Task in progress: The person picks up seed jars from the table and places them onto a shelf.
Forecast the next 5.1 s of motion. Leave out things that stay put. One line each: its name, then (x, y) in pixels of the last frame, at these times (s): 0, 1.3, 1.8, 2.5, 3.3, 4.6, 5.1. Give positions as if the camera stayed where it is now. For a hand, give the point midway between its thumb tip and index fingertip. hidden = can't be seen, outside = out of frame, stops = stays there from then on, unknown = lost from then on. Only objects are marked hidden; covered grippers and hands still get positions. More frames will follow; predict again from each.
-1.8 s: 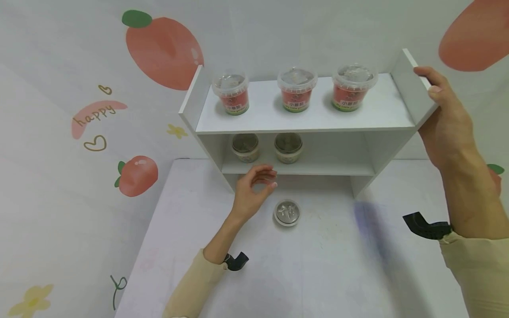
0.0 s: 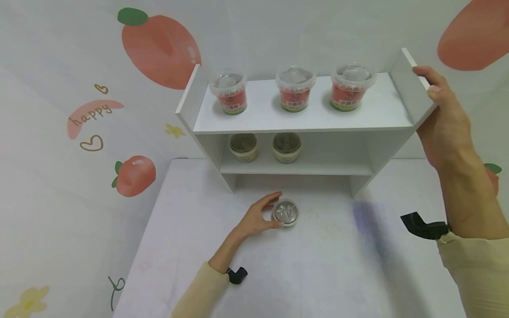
small clear-lidded seed jar: (285, 213) (286, 212) (287, 212) (290, 210) (298, 207) (317, 184) (326, 171)
left hand: (280, 210) (292, 213) (292, 213) (296, 210) (304, 208) (321, 185) (330, 168)

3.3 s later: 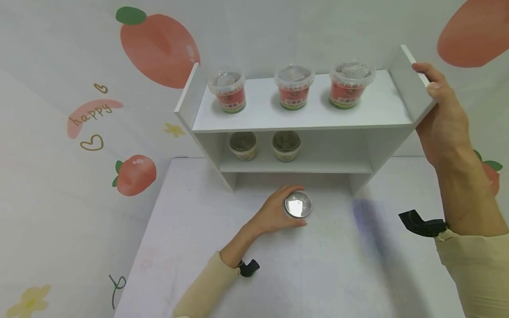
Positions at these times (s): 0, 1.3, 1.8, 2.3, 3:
small clear-lidded seed jar: (297, 206) (316, 182) (325, 169) (331, 155) (340, 145)
left hand: (304, 206) (321, 183) (330, 167) (337, 150) (344, 138)

